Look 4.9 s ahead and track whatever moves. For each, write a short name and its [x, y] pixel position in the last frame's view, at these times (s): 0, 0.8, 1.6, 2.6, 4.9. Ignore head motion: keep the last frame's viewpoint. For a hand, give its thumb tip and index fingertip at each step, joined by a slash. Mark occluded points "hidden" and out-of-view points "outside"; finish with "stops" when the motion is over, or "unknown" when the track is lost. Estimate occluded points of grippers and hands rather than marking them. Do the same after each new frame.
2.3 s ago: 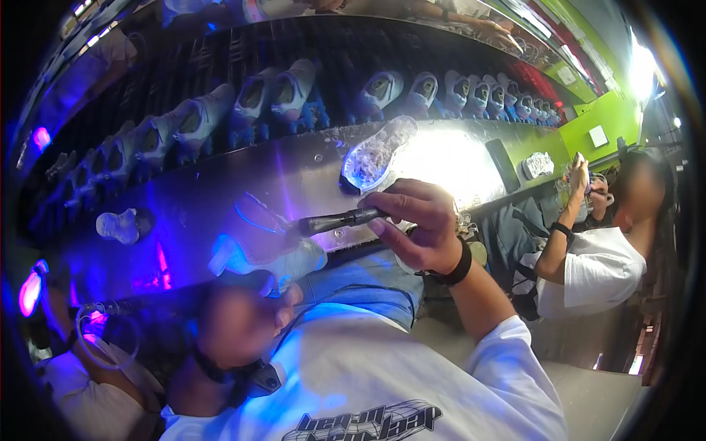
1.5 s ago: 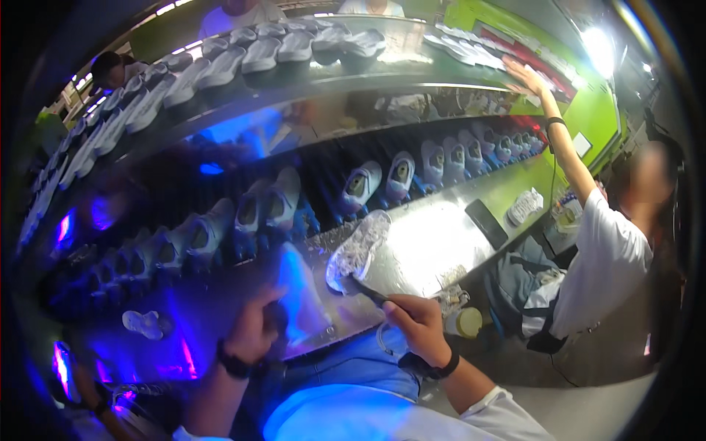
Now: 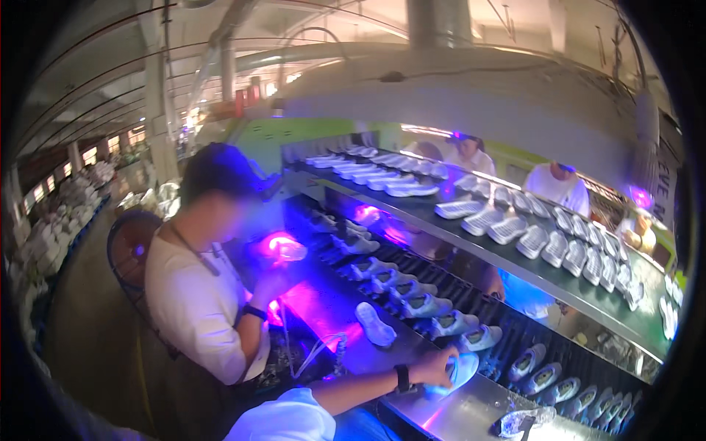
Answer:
black glue brush: hidden hidden outside [475, 429] outside
white sneaker upper on last: [455, 373] [427, 377] [407, 385] [443, 385] [449, 430]
left hand: [448, 385]/[455, 357] [421, 392]/[429, 375] [407, 398]/[406, 376] [441, 407]/[448, 379] [440, 434]/[465, 409]
right hand: outside [509, 433]/[500, 435] outside outside outside

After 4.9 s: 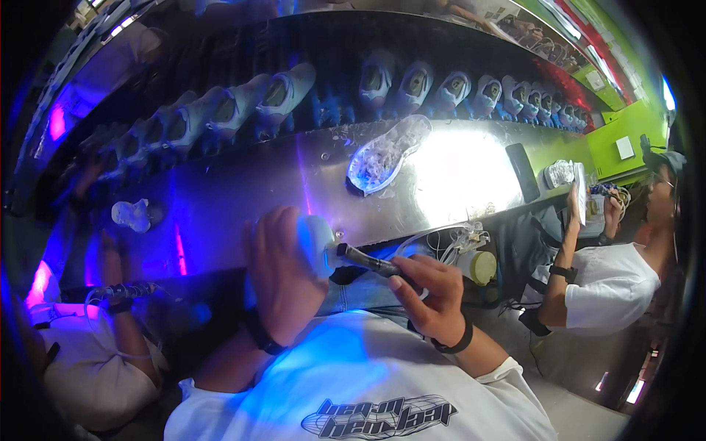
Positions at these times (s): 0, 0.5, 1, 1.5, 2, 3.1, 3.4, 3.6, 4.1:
black glue brush: [370, 262] [343, 216] [323, 227] [340, 225] [355, 226] [390, 247] [394, 232] stops
white sneaker upper on last: [312, 248] [289, 211] [270, 188] [275, 226] [304, 264] [303, 245] [309, 243] [306, 243] [318, 250]
left hand: [311, 256]/[300, 210] [302, 235]/[294, 189] [285, 229]/[277, 189] [287, 247]/[258, 186] [308, 287]/[285, 221] [276, 228]/[282, 216] [286, 239]/[303, 233] [281, 246]/[315, 255] [295, 254]/[329, 268]
right hand: [391, 282]/[389, 263] [365, 232]/[362, 215] [339, 239]/[338, 226] [360, 243]/[358, 232] [382, 248]/[381, 234] [439, 257]/[437, 233] [442, 238]/[439, 213] [437, 232]/[433, 205] [421, 235]/[419, 220]

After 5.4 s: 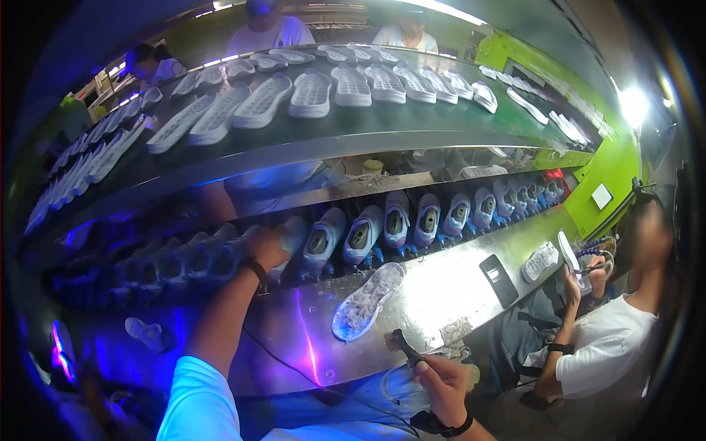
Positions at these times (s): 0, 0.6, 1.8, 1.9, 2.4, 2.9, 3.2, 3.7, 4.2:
black glue brush: [408, 351] [345, 369] [305, 398] [308, 402] [332, 407] [326, 368] [310, 359] [311, 367] [312, 358]
white sneaker upper on last: [285, 243] [254, 326] [276, 402] [277, 404] [292, 388] [290, 363] [272, 350] [257, 337] [285, 376]
left hand: [289, 253]/[285, 230] [265, 353]/[243, 317] [279, 407]/[264, 392] [281, 407]/[265, 390] [295, 396]/[278, 370] [283, 379]/[279, 350] [280, 370]/[274, 340] [267, 368]/[258, 333] [279, 394]/[259, 344]
right hand: [423, 364]/[413, 363] [362, 385]/[363, 379] [320, 405]/[322, 405] [324, 412]/[323, 412] [346, 418]/[345, 408] [346, 378]/[342, 366] [325, 368]/[321, 358] [323, 377]/[322, 369] [329, 372]/[329, 363]

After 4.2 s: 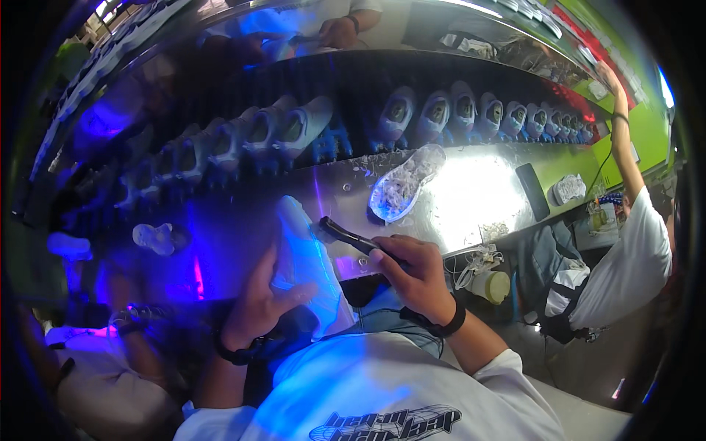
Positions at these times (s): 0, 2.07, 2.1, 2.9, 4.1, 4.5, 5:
black glue brush: [353, 239] [373, 232] [376, 233] [399, 245] [461, 225] [454, 240] [435, 250]
white sneaker upper on last: [309, 267] [307, 254] [308, 253] [349, 252] [388, 121] stops
white sneaker upper on last: [263, 128] [263, 128] [263, 128] [263, 128] [294, 130] [245, 225] [299, 251]
left hand: [313, 286]/[287, 224] [281, 258]/[318, 262] [282, 258]/[320, 262] [337, 245]/[346, 228] [302, 127]/[296, 107] [243, 241]/[238, 198] [307, 283]/[287, 236]
right hand: [374, 257]/[372, 247] [413, 240]/[407, 216] [413, 242]/[407, 217] [421, 252]/[418, 247] [471, 243]/[458, 239] [465, 258]/[452, 253] [448, 270]/[436, 264]

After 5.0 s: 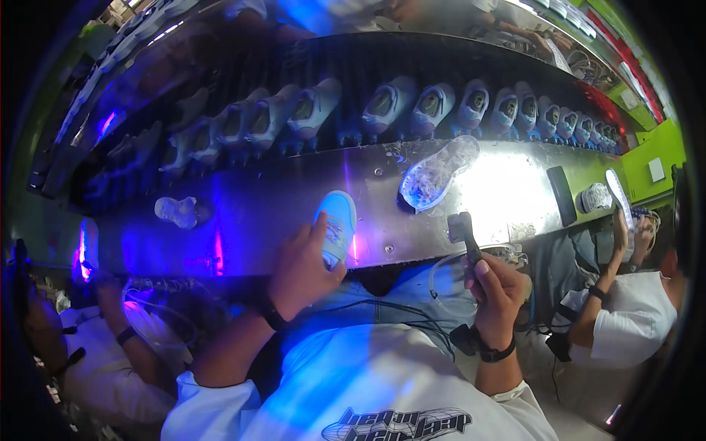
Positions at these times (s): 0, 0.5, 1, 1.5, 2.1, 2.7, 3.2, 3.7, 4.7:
black glue brush: [470, 243] [455, 237] [475, 251] [443, 237] [401, 229] [348, 243] [325, 263] [318, 278] [339, 252]
white sneaker upper on last: [334, 228] [377, 182] [295, 210] [360, 239] [231, 207] [280, 280] [279, 289] [276, 286] [300, 240]
left hand: [338, 262]/[324, 212] [389, 207]/[371, 171] [309, 222]/[284, 194] [365, 262]/[344, 216] [246, 236]/[225, 200] [296, 285]/[276, 254] [295, 292]/[273, 270] [289, 290]/[271, 267] [292, 253]/[281, 217]
right hand: [481, 264]/[469, 257] [467, 260]/[453, 258] [486, 273]/[472, 269] [458, 259]/[443, 258] [420, 255]/[413, 252] [364, 259]/[364, 260] [340, 272]/[342, 269] [335, 290]/[335, 290] [364, 263]/[362, 246]

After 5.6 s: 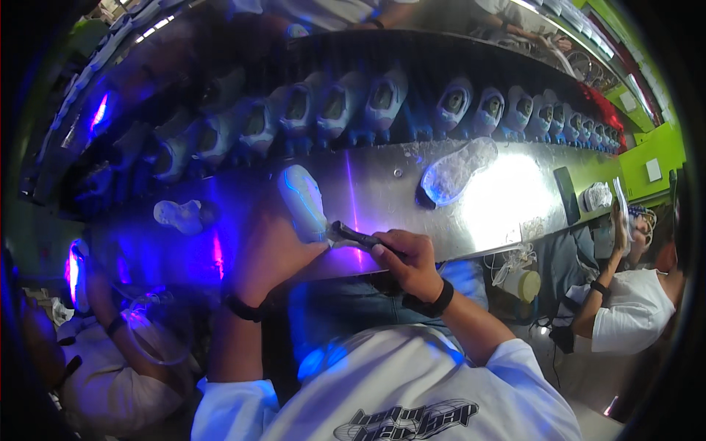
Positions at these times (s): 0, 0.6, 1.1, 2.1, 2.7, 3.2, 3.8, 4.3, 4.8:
black glue brush: [360, 237] [382, 226] [394, 236] [392, 271] [401, 275] [382, 235] [384, 229] [418, 232] [482, 227]
white sneaker upper on last: [302, 204] [330, 259] [347, 286] [327, 260] [311, 243] [315, 242] [316, 240] [353, 227] [430, 103]
left hand: [314, 246]/[302, 213] [337, 284]/[322, 236] [355, 325]/[328, 237] [320, 282]/[316, 238] [292, 229]/[300, 207] [290, 252]/[307, 230] [304, 251]/[326, 263] [329, 201]/[352, 200] [443, 95]/[432, 71]
right hand: [376, 249]/[374, 238] [407, 246]/[399, 244] [423, 254]/[416, 250] [424, 289]/[422, 268] [439, 292]/[438, 272] [438, 246]/[431, 220] [415, 236]/[408, 217] [436, 237]/[433, 230] [488, 243]/[478, 244]

